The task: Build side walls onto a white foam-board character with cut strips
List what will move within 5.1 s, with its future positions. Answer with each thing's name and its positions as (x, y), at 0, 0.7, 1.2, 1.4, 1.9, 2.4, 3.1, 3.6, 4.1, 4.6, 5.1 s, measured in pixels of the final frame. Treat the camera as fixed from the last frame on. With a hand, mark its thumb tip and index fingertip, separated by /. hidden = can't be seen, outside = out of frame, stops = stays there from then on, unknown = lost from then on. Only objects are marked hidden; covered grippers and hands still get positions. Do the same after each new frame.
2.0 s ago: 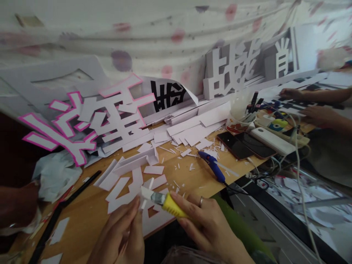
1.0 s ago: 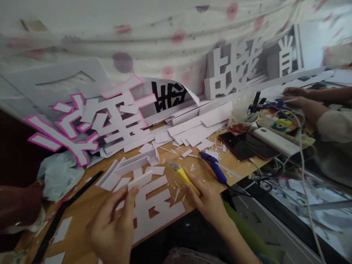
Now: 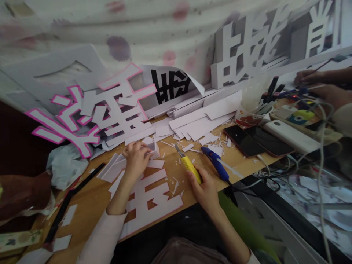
yellow utility knife: (189, 165) (187, 165) (186, 165) (188, 167) (166, 187) (176, 176) (176, 173) (188, 167) (186, 167) stops
small white foam-board piece: (147, 148) (146, 147) (146, 146) (146, 146) (154, 173) (145, 179) (144, 183) (147, 144) stops
left hand: (151, 152)/(151, 154) (150, 150)/(151, 152) (150, 150)/(152, 151) (149, 151)/(149, 152) (145, 177)/(147, 175) (136, 186)/(138, 182) (135, 188)/(135, 184) (149, 149)/(148, 138) (150, 149)/(150, 140) stops
right hand: (189, 171)/(190, 164) (187, 172)/(188, 165) (186, 172)/(188, 166) (189, 175)/(188, 165) (170, 196)/(163, 176) (178, 188)/(171, 169) (178, 183)/(172, 166) (187, 173)/(188, 160) (187, 172)/(188, 163) stops

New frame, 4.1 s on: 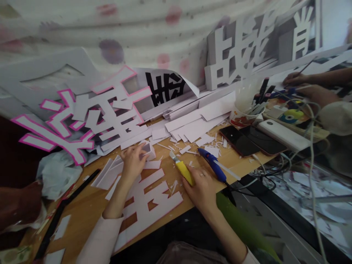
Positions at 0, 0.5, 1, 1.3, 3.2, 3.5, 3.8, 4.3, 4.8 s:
blue hot glue gun: (212, 164) (212, 164) (212, 164) (212, 164) (212, 164) (212, 164) (210, 160) (222, 192) (217, 203)
small white foam-board piece: (145, 147) (145, 147) (144, 147) (143, 147) (145, 154) (145, 153) (138, 157) (154, 174) (161, 182)
left hand: (147, 153)/(147, 143) (146, 153)/(146, 143) (146, 154)/(146, 144) (146, 154)/(146, 143) (148, 162)/(151, 160) (148, 160)/(151, 162) (136, 156)/(138, 156) (141, 181)/(146, 178) (148, 193)/(153, 188)
right hand: (184, 175)/(185, 165) (183, 175)/(185, 165) (182, 176)/(185, 165) (182, 175)/(185, 166) (187, 191)/(183, 186) (204, 184)/(221, 197) (203, 164)/(212, 161) (219, 212)/(209, 199) (216, 232)/(201, 199)

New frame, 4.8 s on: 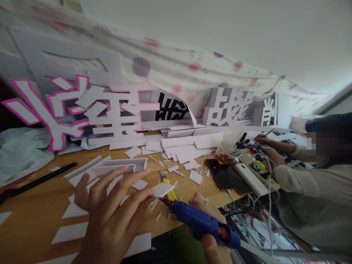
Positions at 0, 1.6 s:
blue hot glue gun: (202, 221) (204, 210)
small white foam-board piece: (162, 190) (147, 193)
left hand: (148, 197)/(153, 194) (129, 193)/(128, 191)
right hand: (203, 243)/(188, 216) (213, 214)/(190, 207)

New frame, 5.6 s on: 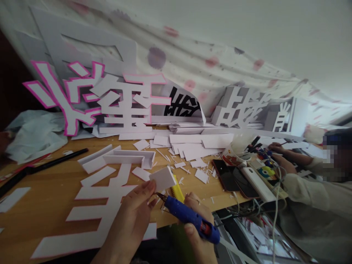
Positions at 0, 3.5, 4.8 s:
blue hot glue gun: (189, 216) (203, 183) (203, 183)
small white foam-board piece: (162, 179) (151, 154) (151, 154)
left hand: (156, 181)/(155, 182) (148, 158)/(147, 160) (150, 158)/(147, 161)
right hand: (186, 225)/(183, 224) (212, 208)/(217, 204) (204, 215)/(205, 212)

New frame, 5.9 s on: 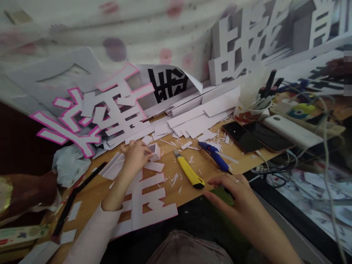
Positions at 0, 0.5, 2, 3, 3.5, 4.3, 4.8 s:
small white foam-board piece: (151, 147) (147, 149) (147, 150) (144, 150) (144, 150) (144, 150) (150, 148)
left hand: (151, 153)/(152, 156) (137, 154)/(142, 146) (141, 161)/(147, 151) (139, 160)/(146, 150) (140, 161)/(146, 150) (139, 161)/(147, 151) (146, 161)/(146, 150)
right hand: (207, 190)/(206, 185) (163, 166)/(161, 167) (149, 154)/(150, 155) (148, 150)/(150, 153) (147, 152)/(149, 154) (149, 154)/(150, 155) (148, 142)/(151, 144)

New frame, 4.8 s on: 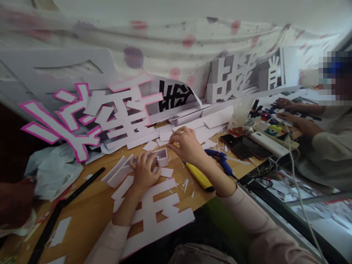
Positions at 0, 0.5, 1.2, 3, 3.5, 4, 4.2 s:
small white foam-board piece: (150, 146) (150, 146) (150, 146) (150, 141) (138, 152) (139, 173) (140, 172)
left hand: (157, 166)/(157, 154) (158, 164)/(158, 156) (104, 151)/(104, 150) (150, 144)/(146, 146) (136, 155)/(132, 166) (139, 176)/(137, 188) (140, 176)/(138, 188)
right hand: (167, 145)/(170, 148) (174, 167)/(176, 173) (188, 178)/(189, 185) (196, 172)/(197, 168) stops

